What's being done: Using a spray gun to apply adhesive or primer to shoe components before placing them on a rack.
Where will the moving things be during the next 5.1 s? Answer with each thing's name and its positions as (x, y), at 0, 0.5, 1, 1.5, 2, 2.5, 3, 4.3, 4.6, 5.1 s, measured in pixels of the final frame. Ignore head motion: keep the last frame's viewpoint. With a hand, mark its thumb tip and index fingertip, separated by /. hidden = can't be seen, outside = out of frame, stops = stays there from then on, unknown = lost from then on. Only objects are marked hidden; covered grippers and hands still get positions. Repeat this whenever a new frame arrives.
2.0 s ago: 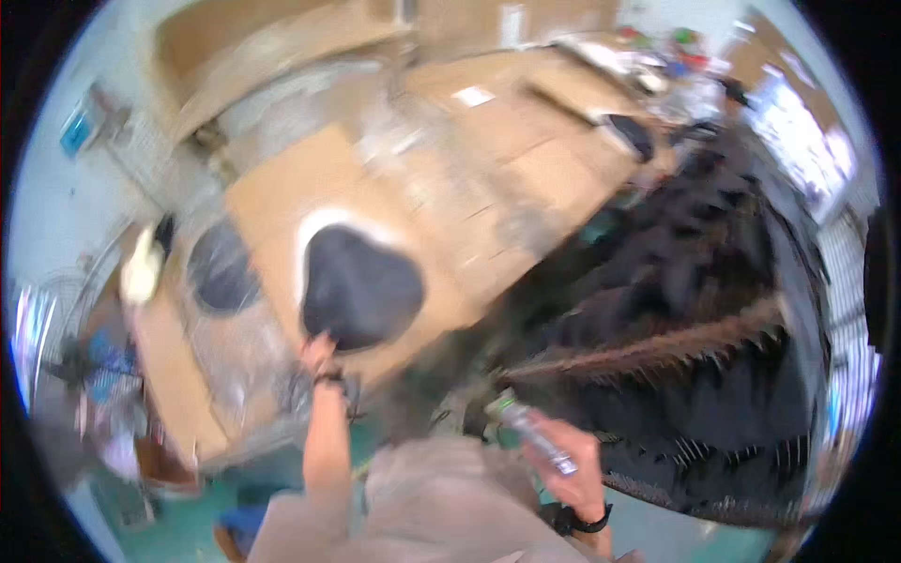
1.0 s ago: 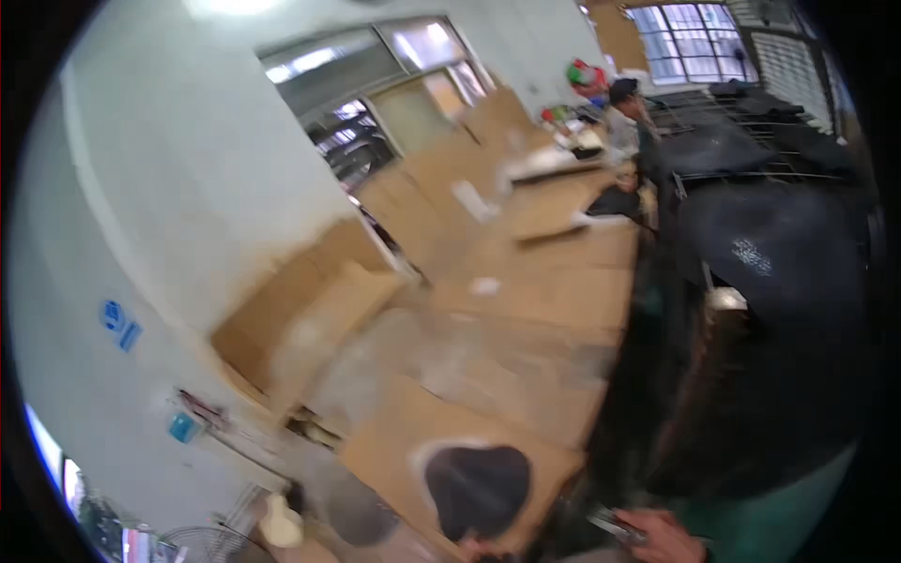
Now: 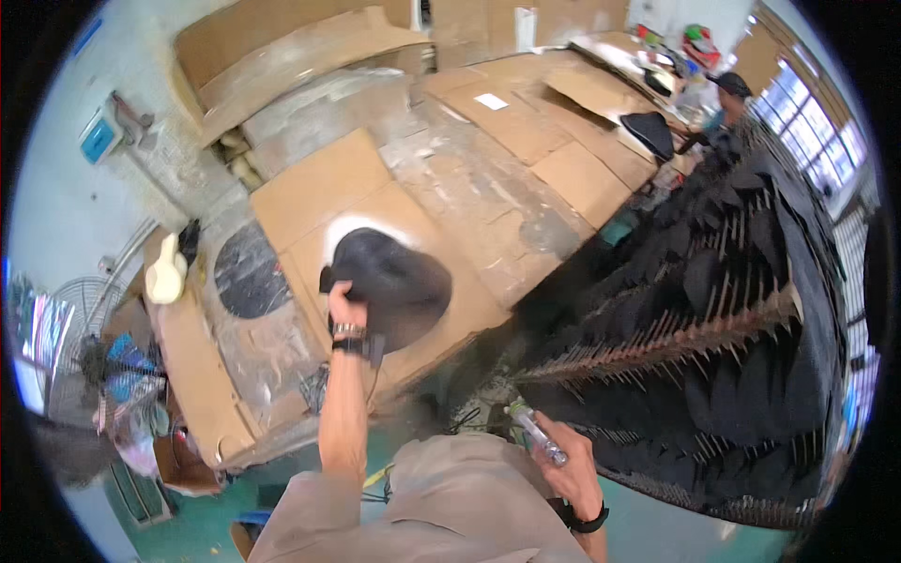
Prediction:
silver spray gun: (536, 434) (510, 432) (504, 419) (509, 418) (485, 418) (498, 408) (516, 400) (489, 378) (533, 378) (562, 400)
black saddle-shaped sheet: (387, 287) (298, 232) (290, 310) (246, 296) (219, 396) (242, 403) stops
left hand: (347, 282)/(348, 274) (249, 246)/(252, 235) (227, 315)/(235, 304) (211, 300)/(212, 286) (204, 443)/(207, 436) (312, 401)/(302, 391) (303, 404)/(300, 404) stops
right hand: (536, 453)/(536, 418) (507, 446)/(512, 413) (511, 432)/(507, 401) (517, 433)/(511, 407) (493, 427)/(478, 405) (503, 420)/(494, 392) (522, 422)/(508, 378) (492, 397)/(482, 353) (535, 396)/(530, 356) (565, 420)/(556, 382)

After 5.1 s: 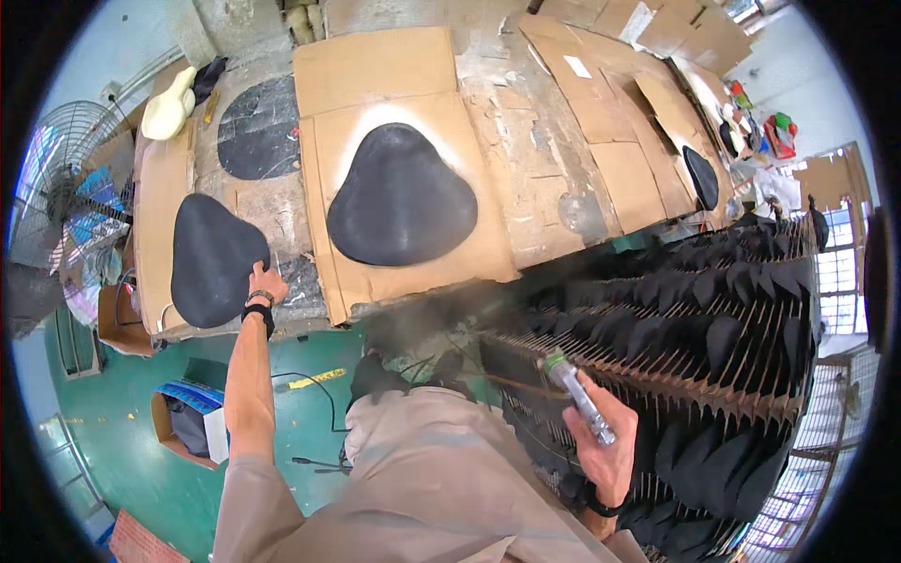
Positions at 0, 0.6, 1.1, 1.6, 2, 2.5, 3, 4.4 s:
silver spray gun: (579, 398) (559, 383) (546, 403) (564, 384) (595, 374) (548, 404) (552, 387) (456, 366)
black saddle-shaped sheet: (215, 263) (215, 263) (215, 263) (215, 263) (215, 263) (215, 263) (215, 263) (178, 230)
left hand: (281, 282)/(275, 280) (286, 283)/(277, 278) (285, 281)/(278, 276) (289, 285)/(279, 280) (288, 285)/(280, 280) (290, 285)/(281, 281) (305, 292)/(292, 271) (149, 246)/(169, 232)
right hand: (572, 419)/(582, 378) (549, 401)/(564, 351) (553, 426)/(551, 377) (554, 408)/(565, 358) (577, 397)/(589, 360) (544, 418)/(555, 377) (536, 401)/(549, 366) (455, 388)/(459, 357)

